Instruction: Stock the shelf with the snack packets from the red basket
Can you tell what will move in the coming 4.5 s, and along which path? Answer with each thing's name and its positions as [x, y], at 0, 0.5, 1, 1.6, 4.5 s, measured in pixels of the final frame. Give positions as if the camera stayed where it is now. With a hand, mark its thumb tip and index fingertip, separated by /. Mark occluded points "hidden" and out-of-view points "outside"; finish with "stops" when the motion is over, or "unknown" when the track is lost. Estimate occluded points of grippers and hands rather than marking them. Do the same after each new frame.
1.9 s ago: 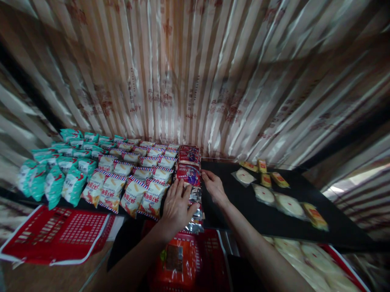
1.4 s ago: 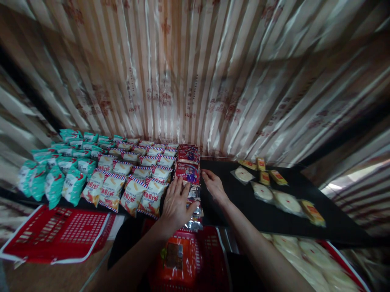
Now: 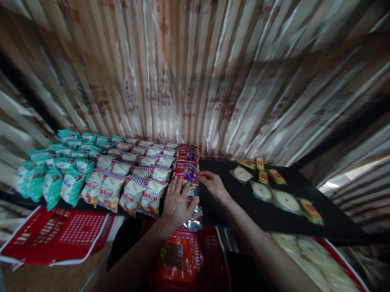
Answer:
orange snack packet: [175, 257] [175, 257] [175, 257] [175, 257] [163, 275]
left hand: [196, 200]/[190, 183] [194, 198]/[189, 181] [194, 197]/[190, 182] [193, 232]/[202, 227] [187, 289]/outside
right hand: [199, 177]/[198, 176] [202, 173]/[199, 173] [190, 170]/[185, 168] [223, 191]/[220, 185] outside

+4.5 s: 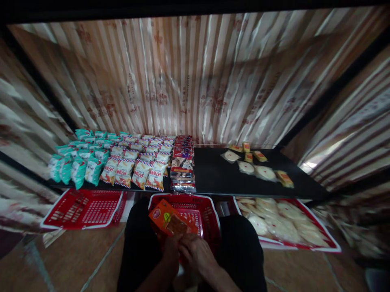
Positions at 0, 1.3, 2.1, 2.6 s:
orange snack packet: [169, 221] [232, 179] [209, 149] [210, 150]
left hand: [188, 235]/[183, 243] [223, 191]/[216, 180] [211, 164]/[204, 160] [215, 165]/[206, 163]
right hand: [182, 246]/[178, 249] [238, 187]/[233, 187] [213, 156]/[212, 156] [215, 161]/[216, 157]

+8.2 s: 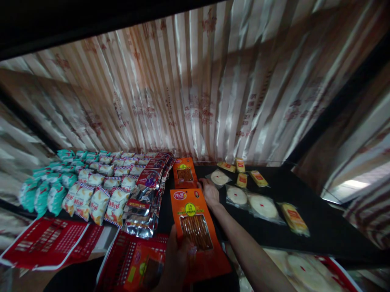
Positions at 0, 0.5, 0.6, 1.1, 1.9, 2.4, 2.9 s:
orange snack packet: [185, 174] [185, 173] [184, 174] [183, 161] stops
orange snack packet: [196, 231] [193, 232] [193, 233] [197, 199] [187, 180] [189, 181] [191, 182]
left hand: [187, 238]/[179, 226] [185, 243]/[176, 228] [185, 240]/[177, 227] [191, 204]/[188, 197] [186, 193]/[180, 184] stops
right hand: [198, 183]/[198, 182] [192, 181]/[195, 180] [194, 183]/[196, 183] [206, 180]/[201, 185] [195, 179]/[196, 182] [197, 180]/[197, 183] [199, 180]/[199, 176]

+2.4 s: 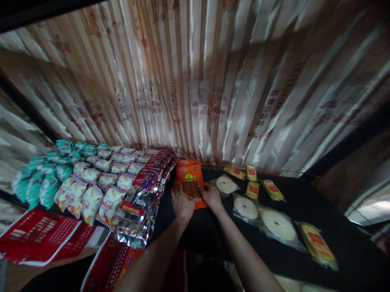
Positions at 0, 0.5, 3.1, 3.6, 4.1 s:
row of dark red foil snack packets: [145, 191] [145, 191] [153, 186] stops
left hand: [187, 198]/[180, 185] [186, 197]/[183, 184] [134, 211]/[137, 196] stops
right hand: [200, 185]/[200, 188] [203, 185]/[203, 180] [170, 156]/[165, 163] [172, 161]/[165, 163] unknown

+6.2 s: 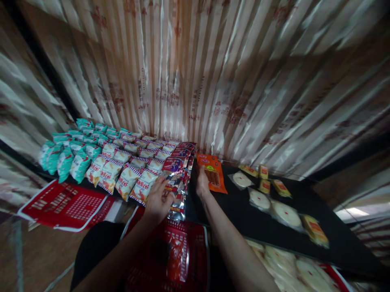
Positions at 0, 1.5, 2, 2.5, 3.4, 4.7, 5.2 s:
orange snack packet: [177, 255] hidden [167, 253] [169, 261] [175, 290] [221, 190] [220, 182]

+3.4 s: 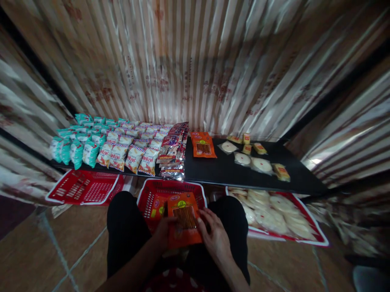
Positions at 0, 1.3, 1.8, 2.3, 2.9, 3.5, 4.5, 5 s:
orange snack packet: [184, 219] [212, 154] [211, 150] [210, 150] stops
left hand: [179, 219]/[187, 215] [206, 158]/[203, 152] [205, 153]/[204, 151] [204, 153]/[201, 150] [204, 151]/[200, 150] [208, 150]/[201, 146] stops
right hand: [199, 220]/[197, 213] [220, 154]/[216, 150] [219, 148]/[216, 146] [215, 149]/[213, 149] [212, 147]/[211, 144] [211, 148]/[210, 146] stops

